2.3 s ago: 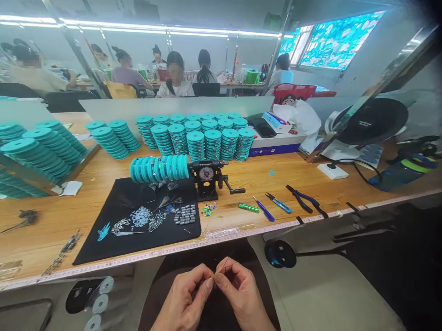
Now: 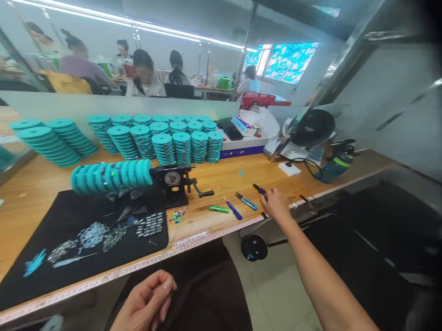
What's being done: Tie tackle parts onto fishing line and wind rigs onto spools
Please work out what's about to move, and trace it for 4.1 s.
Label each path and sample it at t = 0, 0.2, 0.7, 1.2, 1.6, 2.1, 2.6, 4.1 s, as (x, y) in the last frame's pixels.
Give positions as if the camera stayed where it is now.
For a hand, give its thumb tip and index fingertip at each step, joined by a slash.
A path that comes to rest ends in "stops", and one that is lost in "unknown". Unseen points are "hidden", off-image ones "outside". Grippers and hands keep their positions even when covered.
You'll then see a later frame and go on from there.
black and blue pliers: (263, 194) (261, 199) (205, 280) (204, 278) (200, 284) (190, 299) (188, 294) (190, 289)
thin fishing line rig with small tackle parts: hidden (173, 282) (181, 288) (185, 284) (185, 260) (177, 287) (167, 286) (168, 284)
right hand: (262, 194)/(265, 197) (261, 198)/(256, 203) (212, 289)/(219, 301) (206, 286)/(209, 302) (198, 295)/(208, 302) (190, 316)/(203, 322) (188, 305)/(198, 316) (191, 301)/(199, 314)

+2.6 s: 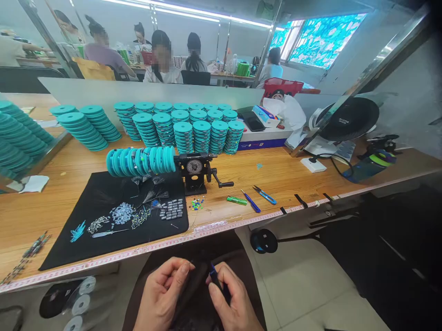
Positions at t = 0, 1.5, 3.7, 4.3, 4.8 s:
black and blue pliers: (214, 276) (215, 272) (286, 191) stops
right hand: (213, 286)/(222, 297) (216, 283)/(223, 295) (253, 197)/(252, 193) (270, 197)/(266, 196) (286, 194)/(288, 192)

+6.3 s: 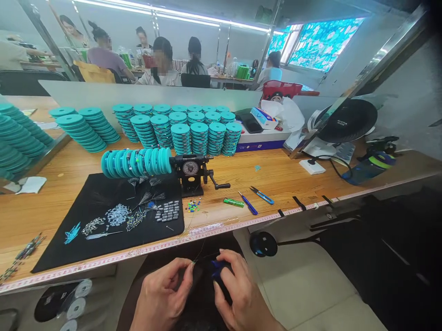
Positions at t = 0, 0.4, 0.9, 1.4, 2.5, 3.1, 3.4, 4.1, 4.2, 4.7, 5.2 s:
black and blue pliers: (216, 269) (211, 275) (259, 227) (283, 193) stops
light blue thread snips: (263, 196) (263, 196) (263, 196) (261, 194) (214, 254) hidden hidden (259, 194) (257, 192) (262, 194) (262, 194)
thin fishing line rig with small tackle parts: (195, 262) (199, 268) (200, 266) hidden (197, 264) (199, 265) (200, 266) (194, 264) (190, 264) (196, 265) (209, 245)
right hand: (222, 284)/(215, 276) (214, 289)/(211, 290) (256, 231)/(253, 234) (264, 195)/(264, 193) (198, 262)/(201, 270) (212, 270)/(211, 293) (209, 267)/(207, 293) (258, 196)/(257, 194) (254, 196)/(254, 194) (197, 272)/(195, 263) (215, 246)/(215, 252)

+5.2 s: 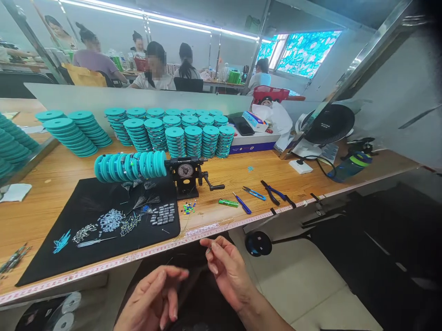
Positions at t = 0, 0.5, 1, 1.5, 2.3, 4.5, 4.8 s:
thin fishing line rig with small tackle parts: (205, 245) (195, 270) (193, 269) (195, 266) (188, 262) hidden (180, 269)
left hand: (169, 273)/(185, 274) (199, 274)/(198, 277) (193, 267)/(190, 288) (195, 275)/(197, 280) (184, 262)/(189, 269) (136, 210)/(147, 209) (88, 235)/(114, 223)
right hand: (211, 245)/(211, 251) (196, 268)/(200, 274) (197, 266)/(197, 261) (199, 255)/(199, 264) (189, 267)/(189, 273) unknown

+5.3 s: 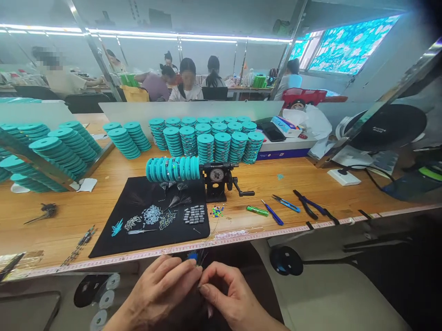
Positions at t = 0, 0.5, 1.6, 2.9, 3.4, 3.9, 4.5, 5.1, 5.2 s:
bundle of leader lines with blue tab: (193, 257) (195, 264) (202, 276) (204, 277) (203, 276) (205, 276) (207, 277) stops
thin fishing line rig with small tackle parts: (200, 287) (200, 291) (217, 266) (215, 274) (215, 273) (216, 275) stops
left hand: (178, 278)/(196, 270) (199, 269)/(203, 264) (212, 273)/(208, 289) (215, 276)/(209, 293) (217, 273)/(210, 291) (218, 274)/(211, 291) (220, 277)/(211, 291) stops
right hand: (201, 286)/(202, 294) (205, 290)/(204, 298) (222, 265)/(221, 272) (221, 273)/(215, 277) (222, 274)/(215, 277) (221, 275)/(216, 279) (220, 275)/(217, 281) stops

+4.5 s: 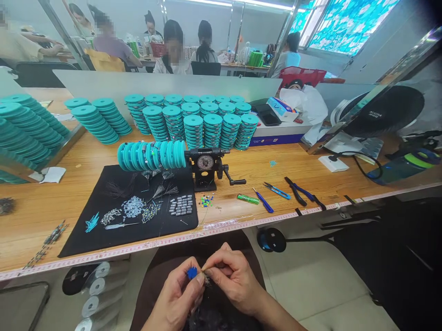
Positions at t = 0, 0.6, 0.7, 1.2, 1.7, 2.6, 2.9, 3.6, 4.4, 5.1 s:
bundle of leader lines with blue tab: (192, 273) (193, 273) (194, 274) (197, 271) (185, 270) (188, 274) (187, 272) (185, 267) (189, 278) (182, 275)
left hand: (206, 273)/(197, 286) (207, 272)/(197, 287) (206, 273)/(198, 287) (211, 273)/(208, 282) (195, 268)/(196, 278) (202, 272)/(201, 280) (200, 274)/(199, 278) (202, 265)/(201, 272) (201, 276)/(199, 284) (199, 275)/(199, 281)
right hand: (207, 269)/(203, 275) (206, 271)/(202, 275) (205, 273)/(203, 276) (211, 262)/(209, 267) (207, 264)/(206, 273) (210, 263)/(208, 270) (209, 263)/(208, 268) (208, 262)/(207, 269) (209, 264)/(209, 272) (211, 278)/(205, 263)

